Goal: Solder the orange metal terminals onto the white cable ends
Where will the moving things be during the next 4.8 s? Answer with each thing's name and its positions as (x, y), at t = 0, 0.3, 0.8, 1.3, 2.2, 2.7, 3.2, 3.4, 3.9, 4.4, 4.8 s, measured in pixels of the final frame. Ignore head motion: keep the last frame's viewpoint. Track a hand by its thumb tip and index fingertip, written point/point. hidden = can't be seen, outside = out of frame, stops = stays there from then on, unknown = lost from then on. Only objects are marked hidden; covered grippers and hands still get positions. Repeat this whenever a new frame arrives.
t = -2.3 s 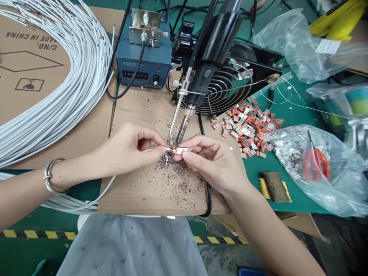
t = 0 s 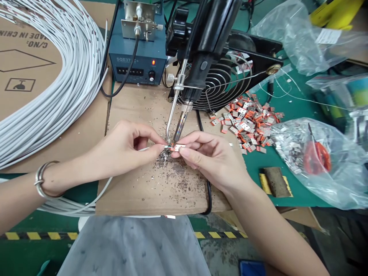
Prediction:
white cable: (107, 186) (107, 186) (107, 185) (108, 185) (108, 185) (106, 187) (104, 190) (104, 190) (112, 202) (148, 212) (134, 201)
orange metal USB terminal: (179, 148) (179, 148) (178, 148) (179, 148) (179, 148) (176, 149) (176, 150) (176, 151) (178, 156) (168, 211) (149, 196)
left hand: (163, 148)/(164, 151) (164, 148)/(165, 151) (164, 148)/(165, 152) (164, 150)/(164, 153) (164, 150)/(165, 152) (162, 151)/(164, 152) (161, 153)/(163, 155) (162, 153)/(165, 155) (166, 167)/(163, 170) (142, 216)/(146, 219) (131, 210)/(137, 204)
right hand: (178, 150)/(177, 145) (178, 150)/(177, 145) (178, 150)/(177, 146) (178, 150)/(177, 146) (180, 152)/(179, 146) (176, 151)/(175, 146) (176, 152)/(175, 147) (176, 152)/(174, 147) (179, 157)/(175, 155) (256, 187)/(247, 176) (274, 174)/(288, 175)

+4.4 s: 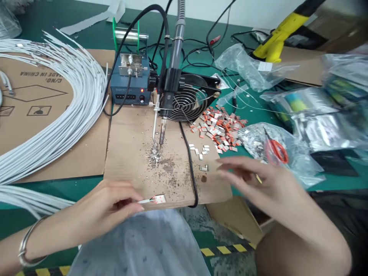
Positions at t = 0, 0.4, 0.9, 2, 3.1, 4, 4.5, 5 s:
white cable: (143, 202) (132, 197) (131, 197) (123, 195) (122, 193) (105, 187) stops
orange metal USB terminal: (159, 199) (144, 192) (146, 193) (138, 190) (151, 186) (161, 150) stops
brown cleaning sponge: (241, 170) (244, 170) (214, 162) (168, 151) (240, 163) stops
left hand: (138, 204)/(142, 209) (130, 204)/(134, 199) (127, 200)/(137, 198) (118, 198)/(127, 195) (135, 189)/(141, 193) (152, 152)/(152, 154) stops
right hand: (218, 172)/(214, 166) (240, 166)/(251, 166) (209, 162)/(211, 159) (165, 150)/(166, 153) (256, 159)/(258, 146) (159, 152)/(161, 148) stops

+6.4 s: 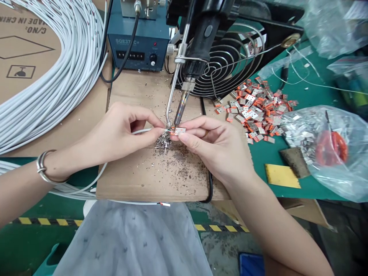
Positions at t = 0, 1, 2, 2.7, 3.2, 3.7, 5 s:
white cable: (100, 174) (100, 174) (100, 174) (99, 177) (145, 149) (99, 178) (98, 177)
orange metal USB terminal: (178, 132) (179, 133) (179, 132) (177, 136) (181, 149) (177, 135) (181, 132)
left hand: (162, 132)/(162, 135) (161, 133)/(163, 135) (163, 133)/(163, 137) (162, 137)/(162, 141) (162, 152)/(164, 155) (162, 136)/(162, 138) (163, 134)/(164, 136)
right hand: (176, 136)/(180, 129) (177, 136)/(181, 130) (176, 135)/(180, 130) (175, 139)/(179, 134) (179, 159)/(182, 147) (175, 138)/(178, 133) (178, 135)/(182, 130)

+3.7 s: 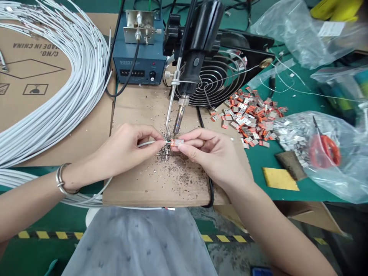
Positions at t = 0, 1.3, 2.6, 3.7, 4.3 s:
white cable: (107, 184) (107, 184) (155, 215) (144, 225) (146, 220)
orange metal USB terminal: (178, 143) (180, 140) (200, 210) (191, 223) (191, 215)
left hand: (164, 144)/(163, 145) (165, 142)/(166, 143) (169, 221)/(181, 219) (162, 232)/(173, 229) (163, 224)/(175, 224)
right hand: (176, 145)/(178, 141) (178, 143)/(182, 138) (203, 223)/(203, 211) (194, 231)/(196, 223) (193, 225)/(196, 214)

